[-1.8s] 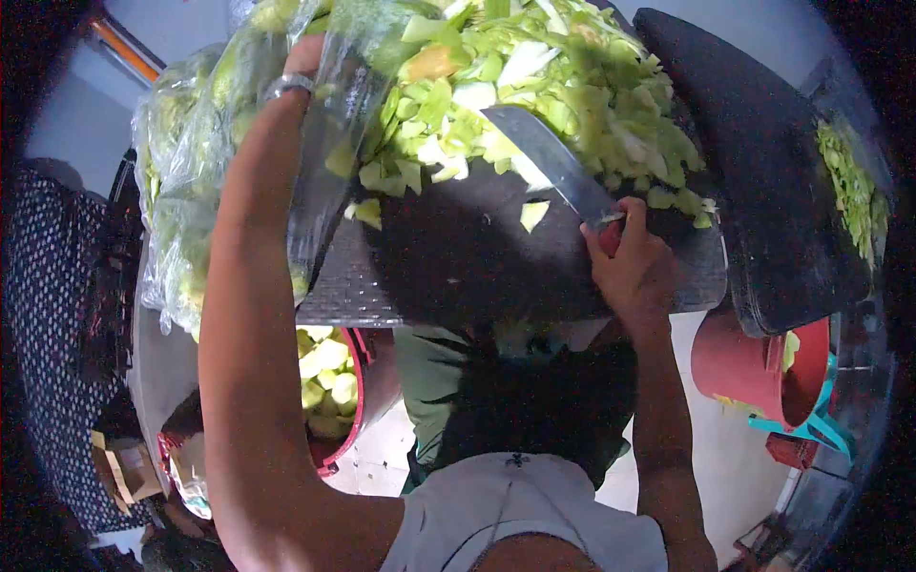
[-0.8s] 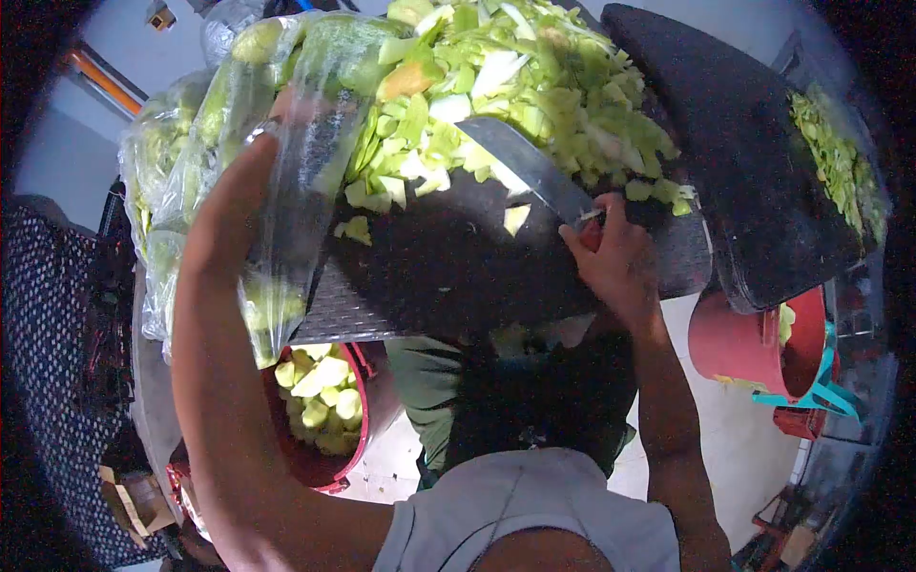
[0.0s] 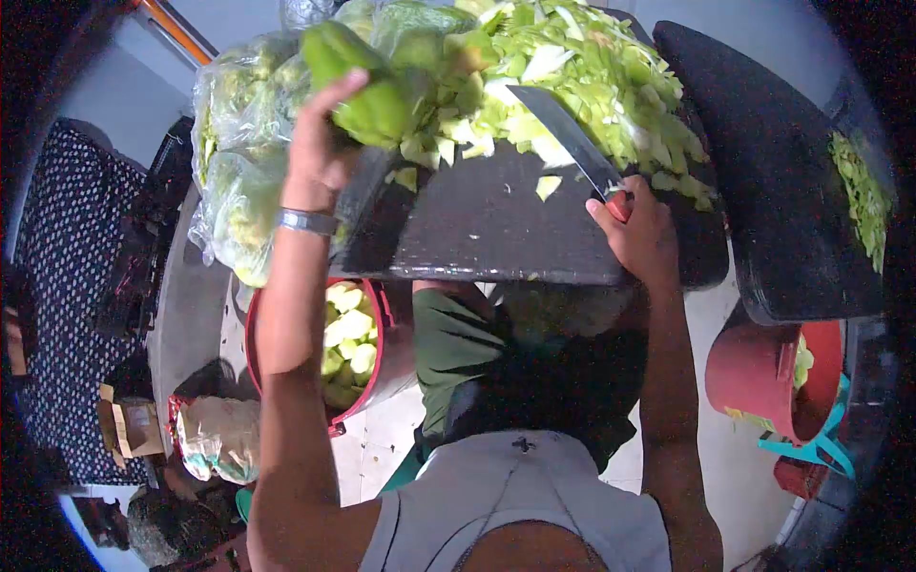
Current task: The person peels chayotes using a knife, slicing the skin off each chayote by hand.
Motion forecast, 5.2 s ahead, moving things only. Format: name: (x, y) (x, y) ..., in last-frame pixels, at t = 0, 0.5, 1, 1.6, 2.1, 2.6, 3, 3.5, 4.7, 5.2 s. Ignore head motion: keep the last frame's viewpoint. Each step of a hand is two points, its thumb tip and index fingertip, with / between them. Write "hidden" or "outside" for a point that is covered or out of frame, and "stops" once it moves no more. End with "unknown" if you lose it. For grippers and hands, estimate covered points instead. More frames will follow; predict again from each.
large knife with red handle: (575, 143) (542, 202) (616, 141) (640, 130) (576, 154) (522, 256) (583, 195) (547, 146) (510, 232) (594, 177)
green chayote: (358, 86) (546, 172) (539, 209) (419, 187) (519, 215) (547, 220) (514, 216) (507, 193) (507, 176) (495, 221)
left hand: (358, 73)/(366, 68) (545, 240)/(533, 175) (540, 254)/(533, 168) (367, 178)/(440, 146) (502, 234)/(551, 194) (562, 278)/(543, 200) (540, 266)/(509, 175) (536, 234)/(500, 155) (515, 267)/(487, 143) (495, 291)/(484, 162)
right hand: (593, 206)/(621, 197) (593, 256)/(645, 232) (638, 177)/(672, 193) (660, 210)/(662, 189) (600, 234)/(622, 237) (563, 296)/(626, 268) (614, 230)/(657, 221) (593, 182)/(632, 191) (578, 262)/(646, 225) (631, 210)/(676, 201)

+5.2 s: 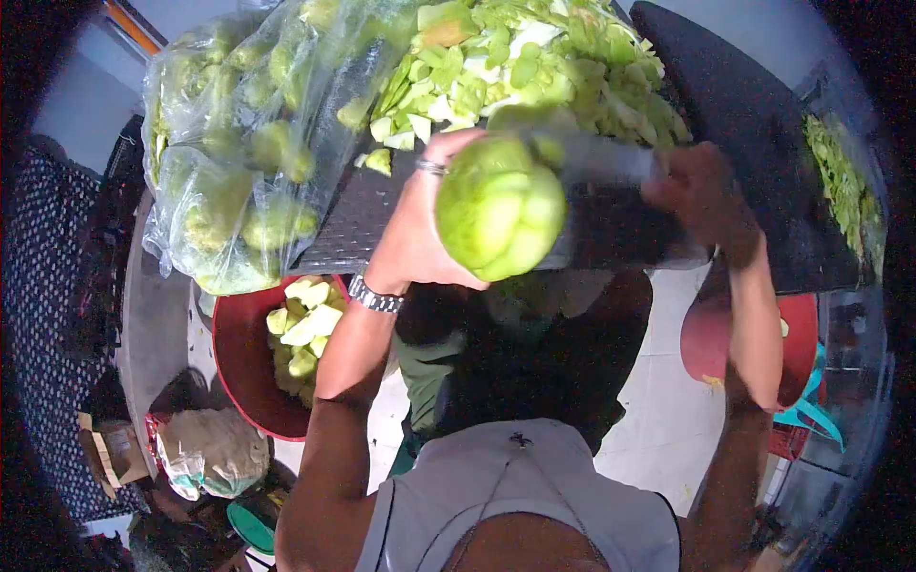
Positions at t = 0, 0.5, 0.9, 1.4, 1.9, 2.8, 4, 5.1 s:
large knife with red handle: (594, 157) (589, 118) (580, 131) (581, 139) (533, 206) (488, 147) (528, 156) (531, 194)
green chayote: (499, 207) (469, 137) (441, 142) (517, 159) (554, 171) (503, 194) (505, 195) (517, 216)
left hand: (502, 286)/(483, 141) (435, 156)/(451, 114) (393, 205)/(438, 124) (466, 146)/(516, 129) (569, 245)/(532, 162) (528, 227)/(497, 155) (451, 159)/(513, 145) (482, 177)/(526, 167)
right hand: (636, 194)/(677, 185) (637, 167)/(657, 200) (629, 194)/(644, 212) (619, 215)/(636, 221) (589, 248)/(640, 233) (541, 176)/(588, 173) (578, 227)/(622, 237) (571, 248)/(618, 236)

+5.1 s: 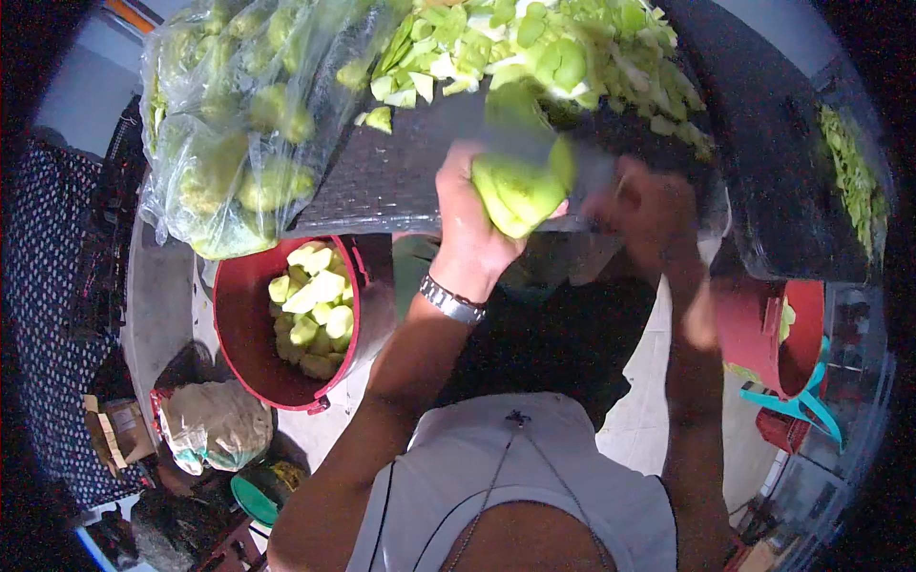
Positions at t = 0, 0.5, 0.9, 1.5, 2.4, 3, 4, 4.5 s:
large knife with red handle: (537, 149) (486, 196) (530, 119) (494, 114) (471, 201) (481, 192) (527, 32) (462, 135)
green chayote: (521, 169) (520, 143) (509, 162) (505, 168) (512, 134) (518, 137) (479, 122) (488, 142)
left hand: (483, 126)/(531, 119) (473, 115)/(530, 110) (463, 116)/(517, 113) (454, 117)/(514, 113) (470, 112)/(520, 103) (474, 129)/(522, 122) (435, 92)/(480, 81) (449, 148)/(480, 120)
right hand: (578, 206)/(629, 196) (552, 241)/(602, 219) (590, 172)/(615, 167) (572, 142)/(594, 146) (540, 251)/(599, 229) (558, 225)/(594, 207) (534, 98)/(592, 117) (534, 169)/(583, 157)

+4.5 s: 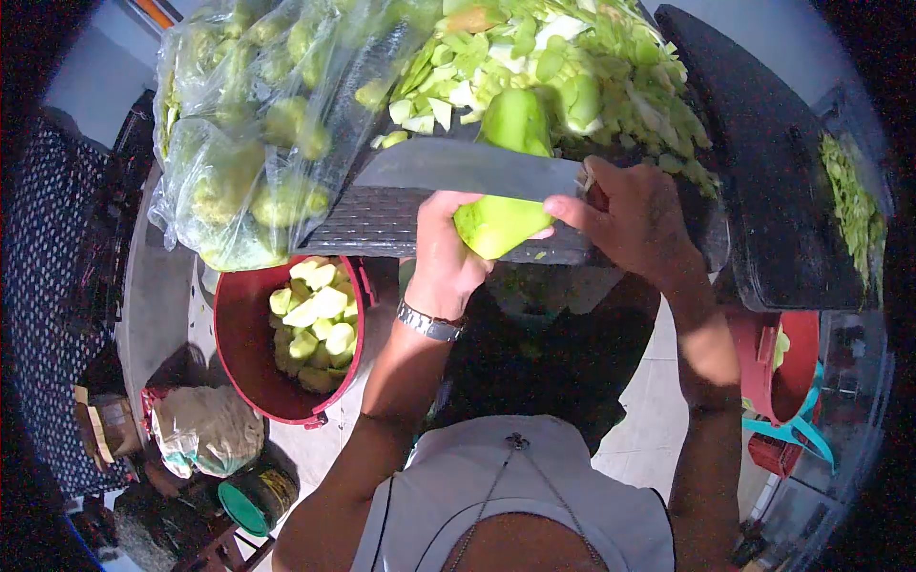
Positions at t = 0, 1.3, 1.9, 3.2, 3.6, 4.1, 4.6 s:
large knife with red handle: (484, 170) (522, 150) (575, 102) (491, 221) (595, 108) (591, 93) (482, 224)
green chayote: (508, 179) (506, 186) (511, 178) (535, 166) (524, 185) (529, 190) (533, 170)
left hand: (472, 183)/(502, 156) (472, 174)/(511, 156) (472, 166)/(513, 152) (474, 175)/(523, 162) (469, 166)/(534, 164) (466, 183)/(541, 170) (470, 173)/(538, 159)
right hand: (552, 209)/(597, 198) (582, 206)/(612, 205) (620, 181)/(634, 174) (560, 269)/(608, 248) (625, 188)/(634, 194) (628, 154)/(632, 165) (544, 284)/(597, 258)

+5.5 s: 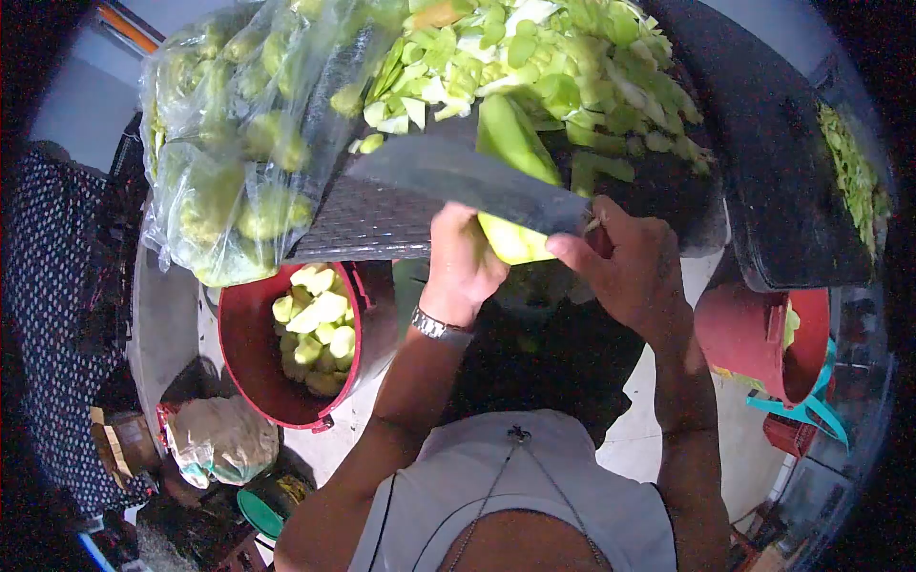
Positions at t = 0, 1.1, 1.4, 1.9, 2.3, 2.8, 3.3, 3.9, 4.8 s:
large knife with red handle: (479, 183) (577, 97) (473, 215) (534, 135) (489, 193) (532, 131) (515, 137) (475, 253) (515, 218)
green chayote: (515, 172) (517, 198) (518, 166) (511, 199) (509, 223) (516, 205) (504, 195) (504, 180) (486, 170)
left hand: (460, 171)/(498, 161) (522, 237)/(528, 172) (528, 246)/(506, 173) (508, 223)/(521, 168) (488, 245)/(512, 175) (516, 246)/(525, 168) (453, 151)/(513, 140) (458, 141)/(503, 137) (436, 143)/(473, 136)
right hand: (548, 246)/(593, 239) (616, 157)/(641, 159) (552, 263)/(592, 231) (590, 183)/(619, 189) (552, 234)/(599, 221) (588, 191)/(612, 197) (581, 225)/(604, 225) (532, 300)/(589, 272) (569, 260)/(626, 248)

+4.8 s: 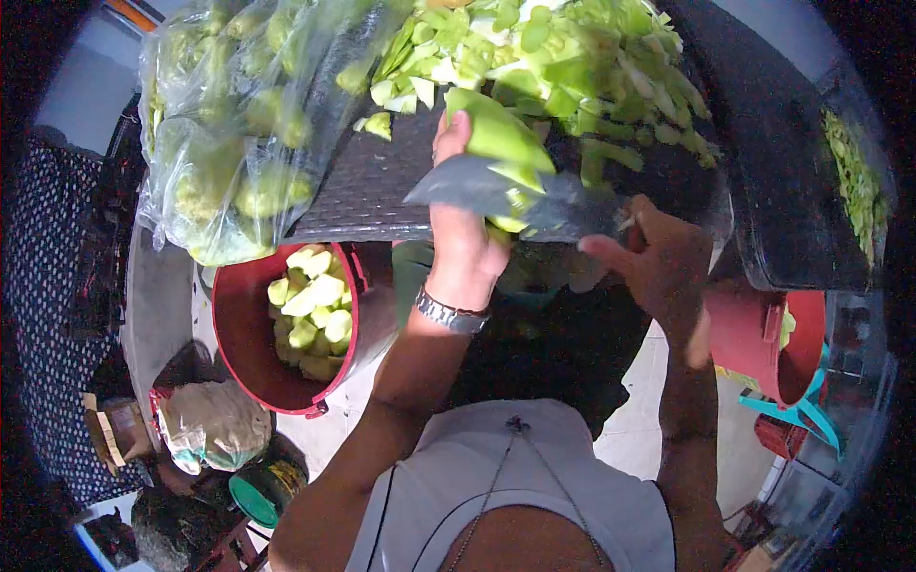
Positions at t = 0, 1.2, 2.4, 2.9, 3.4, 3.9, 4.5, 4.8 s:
large knife with red handle: (527, 200) (503, 160) (487, 218) (483, 204) (502, 190) (565, 120) (547, 146) (495, 218)
green chayote: (499, 150) (516, 155) (511, 154) (522, 143) (520, 139) (517, 166) (520, 175) (533, 148)
left hand: (450, 119)/(487, 115) (467, 140)/(494, 128) (473, 123)/(502, 116) (475, 120)/(518, 111) (460, 128)/(507, 113) (464, 129)/(521, 120) (452, 142)/(510, 127) (482, 133)/(526, 121)
right hand: (581, 245)/(637, 236) (577, 214)/(609, 223) (543, 269)/(603, 251) (552, 254)/(596, 239) (569, 245)/(609, 231) (605, 199)/(637, 200) (599, 214)/(634, 215) (564, 264)/(595, 217)

